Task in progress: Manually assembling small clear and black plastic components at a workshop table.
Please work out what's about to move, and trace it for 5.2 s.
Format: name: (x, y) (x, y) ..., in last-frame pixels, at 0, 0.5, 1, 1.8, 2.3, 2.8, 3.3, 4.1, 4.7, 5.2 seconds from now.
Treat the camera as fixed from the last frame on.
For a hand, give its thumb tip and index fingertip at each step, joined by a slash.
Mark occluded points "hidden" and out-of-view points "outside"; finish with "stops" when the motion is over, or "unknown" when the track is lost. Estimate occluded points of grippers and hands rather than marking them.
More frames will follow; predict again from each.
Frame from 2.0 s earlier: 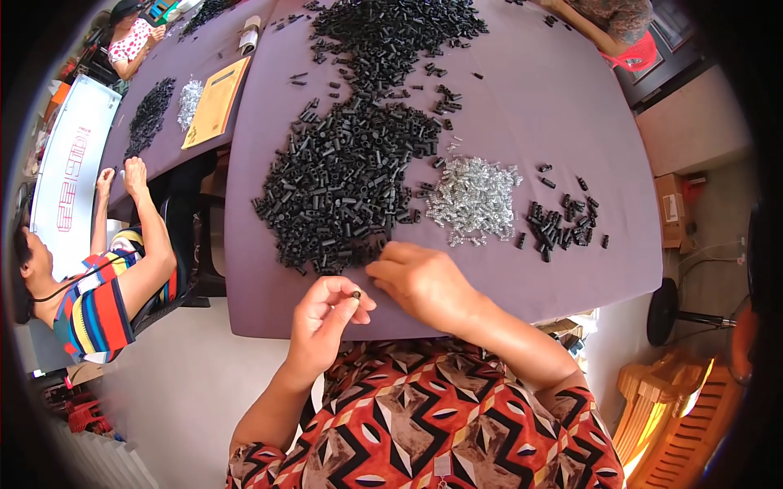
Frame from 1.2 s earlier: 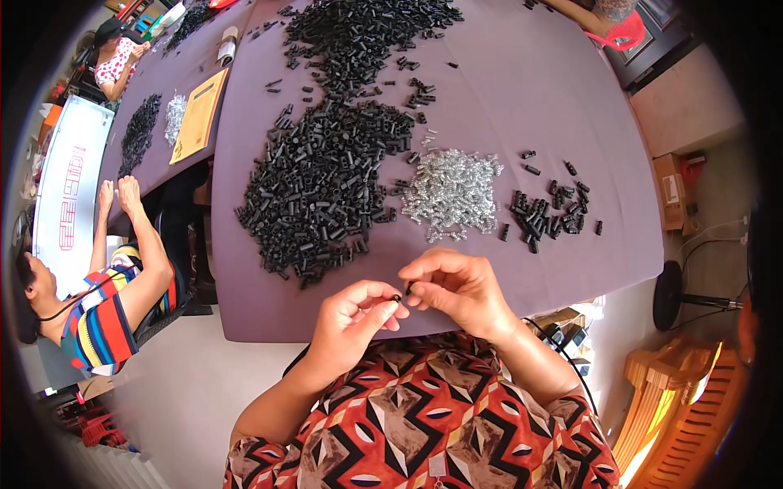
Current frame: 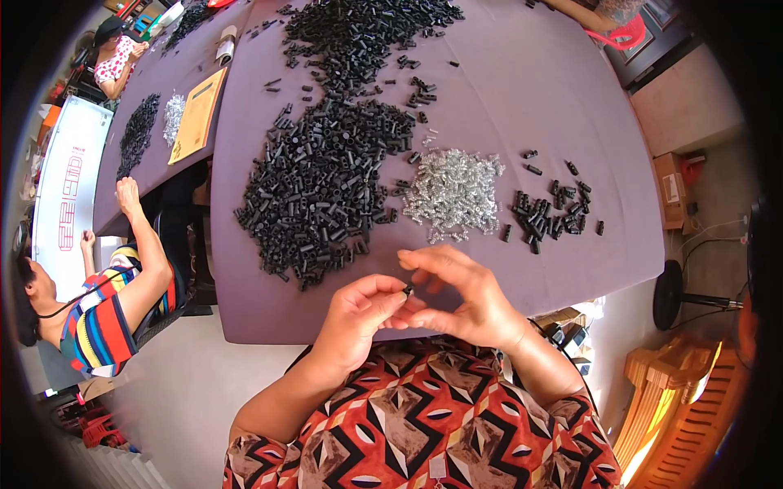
black plastic tube: (407, 291) (412, 308) hidden hidden hidden hidden hidden hidden hidden hidden
black plastic tube: hidden hidden hidden (373, 256) (373, 256) (380, 260) (395, 267) (407, 263) (403, 272) (393, 254)
left hand: (400, 296)/(411, 289) (400, 305)/(424, 310) (407, 310)/(423, 308) (361, 261)/(360, 252) (365, 264)/(363, 254) (375, 266)/(375, 257) (395, 276)/(397, 264) (411, 267)/(410, 259) (413, 271)/(414, 264) (391, 261)/(402, 239)
right hand: (410, 320)/(404, 258) (405, 321)/(400, 279) (410, 323)/(411, 288) (454, 266)/(449, 252) (450, 282)/(439, 256) (446, 282)/(440, 256) (429, 266)/(429, 256) (429, 255)/(426, 244) (429, 264)/(427, 246) (442, 256)/(439, 239)

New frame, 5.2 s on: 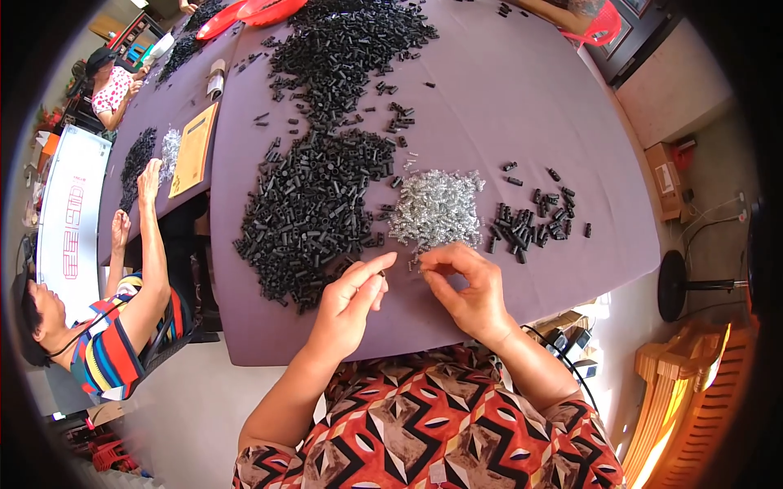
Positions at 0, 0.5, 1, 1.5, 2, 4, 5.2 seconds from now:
black plastic tube: (382, 274) (395, 306) (381, 343) (340, 321) (351, 312) (394, 317) hidden
left hand: (382, 281)/(391, 259) (391, 309)/(397, 283) (377, 342)/(384, 327) (342, 327)/(347, 322) (350, 317)/(353, 312) (396, 324)/(401, 322) (396, 330)/(415, 330)
right hand: (430, 273)/(425, 257) (408, 307)/(393, 288) (388, 350)/(382, 340) (357, 287)/(352, 279) (378, 276)/(377, 268) (411, 318)/(385, 304) (393, 345)/(386, 312)

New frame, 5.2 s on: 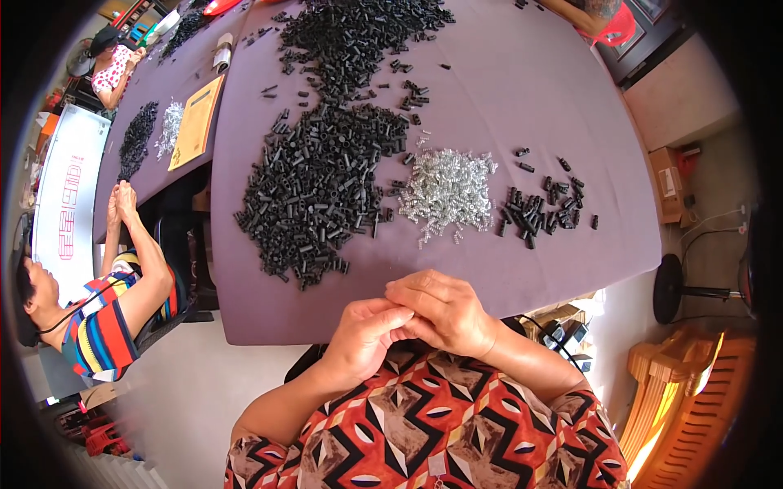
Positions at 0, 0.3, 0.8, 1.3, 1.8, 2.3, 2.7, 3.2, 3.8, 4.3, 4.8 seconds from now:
black plastic tube: hidden hidden hidden hidden hidden hidden hidden hidden hidden (398, 268) (391, 288)
small silvery spring: hidden hidden hidden hidden hidden hidden hidden hidden hidden (425, 271) (401, 325)
left hand: (402, 312)/(422, 312) (375, 252)/(366, 235) (374, 238)/(367, 234) (269, 108)/(264, 110) (286, 102)/(284, 95) (287, 182)/(284, 163) (344, 271)/(344, 258) (353, 279)/(350, 273) (378, 272)/(387, 259) (396, 276)/(397, 263) (396, 324)/(399, 309)
right hand: (399, 327)/(394, 292) (481, 246)/(482, 215) (473, 241)/(475, 213) (454, 269)/(452, 257) (459, 275)/(457, 264) (435, 262)/(427, 245) (455, 245)/(447, 229) (442, 249)/(435, 237) (423, 268)/(423, 259) (435, 275)/(432, 266) (408, 329)/(405, 324)

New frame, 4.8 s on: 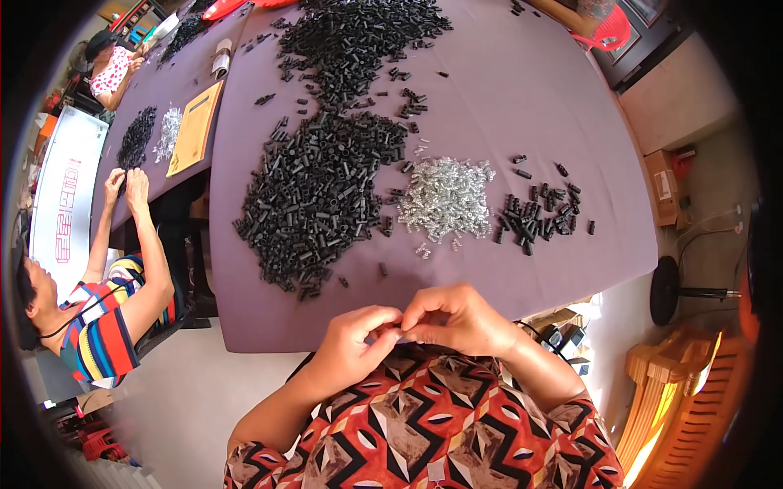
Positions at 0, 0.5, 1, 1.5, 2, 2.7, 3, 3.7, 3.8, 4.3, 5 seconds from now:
black plastic tube: (391, 295) (383, 314) (388, 323) (374, 300) (372, 297) (386, 296) (400, 296) (396, 293) (396, 293) (408, 296) (410, 311)
small black plastic plunger: (382, 269) (382, 269) (382, 269) (390, 266) (397, 263) (403, 282) (408, 289) (399, 291) (398, 291) (413, 288) hidden
left hand: (396, 330)/(399, 315) (383, 320)/(388, 308) (388, 332)/(390, 320) (370, 307)/(376, 298) (369, 304)/(373, 294) (382, 304)/(387, 295) (395, 304)/(399, 296) (396, 308)/(403, 304) (394, 302)/(402, 297) (395, 296)/(407, 294) (393, 306)/(413, 304)
right hand: (408, 335)/(405, 330) (397, 318)/(388, 308) (394, 326)/(395, 321) (398, 281)/(397, 272) (407, 272)/(397, 256) (403, 290)/(397, 280) (415, 291)/(408, 286) (411, 307)/(396, 301) (409, 302)/(391, 282) (405, 309)/(404, 271) (404, 319)/(399, 288)

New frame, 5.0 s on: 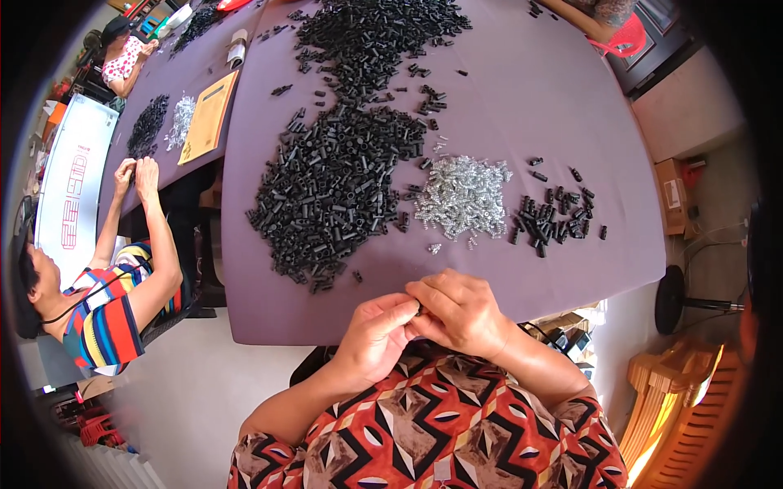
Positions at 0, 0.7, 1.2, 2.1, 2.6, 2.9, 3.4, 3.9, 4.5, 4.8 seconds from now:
black plastic tube: hidden hidden hidden (385, 290) (401, 296) (388, 301) (365, 308) (399, 306) (406, 301) hidden
small silvery spring: hidden hidden hidden (428, 244) (408, 294) hidden hidden hidden hidden hidden
small black plastic plunger: hidden hidden hidden hidden (362, 279) (362, 279) (383, 290) (407, 301) (411, 297) hidden
left hand: (405, 303)/(425, 302) (346, 269)/(347, 263) (359, 261)/(367, 253) (382, 297)/(388, 284) (401, 305)/(402, 291) (393, 320)/(395, 306) (363, 316)/(365, 303) (399, 316)/(401, 303) (404, 310)/(407, 302) (412, 306)/(416, 294)
right hand: (415, 317)/(411, 285) (473, 259)/(470, 234) (462, 264)/(454, 251) (447, 252)/(444, 246) (421, 300)/(413, 289) (408, 322)/(387, 304) (390, 285)/(382, 278) (418, 304)/(412, 297) (419, 314)/(409, 290) (413, 311)/(407, 269)

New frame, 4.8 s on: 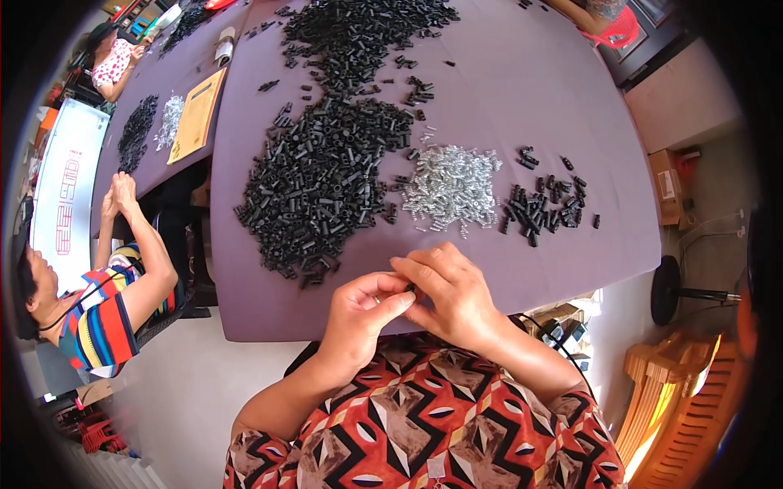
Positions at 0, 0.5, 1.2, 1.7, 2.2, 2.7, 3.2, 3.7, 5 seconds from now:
black plastic tube: hidden hidden hidden hidden (344, 263) (387, 288) (386, 299) (351, 294) (396, 286)
small silvery spring: hidden hidden hidden hidden (420, 268) (396, 286) hidden hidden hidden
left hand: (404, 297)/(407, 286) (417, 305)/(431, 302) (323, 268)/(322, 260) (328, 281)/(324, 269) (338, 271)/(340, 257) (385, 296)/(383, 285) (387, 307)/(387, 294) (350, 300)/(349, 289) (396, 294)/(397, 287)
right hand: (405, 303)/(397, 260) (413, 318)/(412, 284) (446, 247)/(441, 233) (423, 258)/(423, 251) (427, 281)/(429, 275) (408, 287)/(404, 278) (403, 303)/(391, 295) (361, 268)/(360, 256) (407, 306)/(399, 273)

